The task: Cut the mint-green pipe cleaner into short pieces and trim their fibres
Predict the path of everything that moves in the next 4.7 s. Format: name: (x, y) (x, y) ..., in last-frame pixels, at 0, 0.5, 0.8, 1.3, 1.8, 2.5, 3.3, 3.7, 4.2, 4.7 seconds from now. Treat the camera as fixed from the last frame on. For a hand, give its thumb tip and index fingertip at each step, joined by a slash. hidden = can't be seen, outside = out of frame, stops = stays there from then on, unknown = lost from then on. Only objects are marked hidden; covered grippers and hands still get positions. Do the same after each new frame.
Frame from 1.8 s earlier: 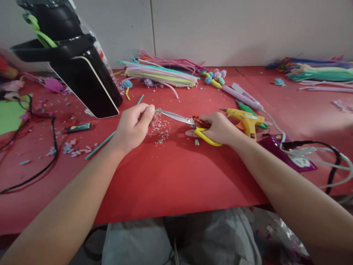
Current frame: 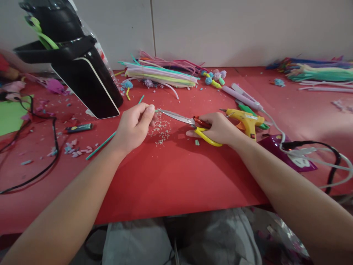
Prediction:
scissors with yellow and red handles: (194, 122) (193, 123) (194, 122) (194, 122) (194, 122) (193, 123) (193, 121) (193, 121) (198, 109) (196, 109)
short mint-green pipe cleaner piece: (157, 110) (157, 110) (157, 111) (158, 110) (155, 111) (156, 111) (148, 113) hidden hidden hidden
left hand: (153, 108)/(154, 121) (154, 107)/(154, 122) (154, 108)/(154, 120) (154, 109)/(153, 119) (152, 105)/(150, 122) (153, 105)/(151, 123) (146, 111)/(143, 124) (137, 111)/(123, 124) (195, 143)/(194, 140) (196, 142)/(194, 142)
right hand: (186, 136)/(208, 130) (185, 135)/(208, 129) (185, 135)/(208, 129) (186, 136)/(208, 129) (186, 135)/(208, 129) (185, 136)/(207, 129) (184, 134)/(207, 128) (185, 133)/(207, 128) (187, 119)/(208, 120) (185, 120)/(207, 120)

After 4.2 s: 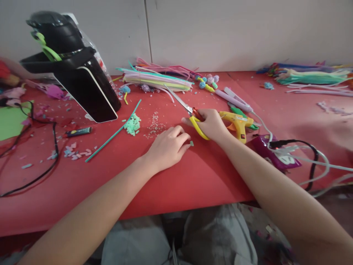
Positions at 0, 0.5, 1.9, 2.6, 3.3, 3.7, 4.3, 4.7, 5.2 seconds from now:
scissors with yellow and red handles: (191, 113) (190, 112) (195, 106) (197, 105) (195, 106) (194, 105) (189, 98) (191, 98) (187, 104)
short mint-green pipe cleaner piece: (191, 144) (192, 143) (183, 129) (180, 128) (180, 129) (183, 129) (180, 121) (181, 120) (178, 126)
left hand: (189, 144)/(189, 142) (190, 143)/(189, 144) (184, 128)/(180, 130) (177, 129)/(176, 130) (178, 130)/(177, 130) (179, 129)/(178, 130) (174, 122)/(174, 123) (175, 123)/(174, 123) (175, 128)/(173, 128)
right hand: (182, 122)/(201, 122) (180, 123)/(200, 122) (180, 125)/(191, 128) (182, 125)/(194, 126) (179, 128)/(191, 126) (181, 129)/(191, 124) (179, 124)/(188, 118) (180, 123)/(189, 117) (176, 127)/(185, 122)

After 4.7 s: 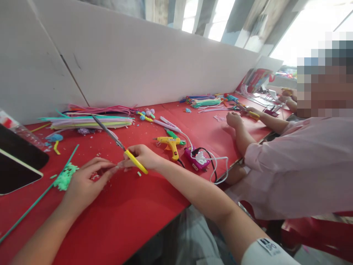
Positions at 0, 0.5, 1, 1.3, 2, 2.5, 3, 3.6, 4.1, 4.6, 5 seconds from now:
scissors with yellow and red handles: (122, 147) (122, 151) (123, 154) (121, 155) (129, 155) (129, 163) stops
short mint-green pipe cleaner piece: (119, 166) (118, 171) (117, 174) (117, 176) (103, 169) (88, 166) stops
left hand: (115, 170)/(115, 170) (115, 174)/(115, 174) (114, 177)/(114, 176) (114, 177)/(114, 178) (100, 170)/(100, 173) (83, 169)/(85, 171) stops
right hand: (115, 172)/(126, 161) (115, 175)/(126, 165) (115, 177)/(126, 167) (114, 177)/(126, 169) (122, 169)/(139, 161) (128, 173)/(143, 165) stops

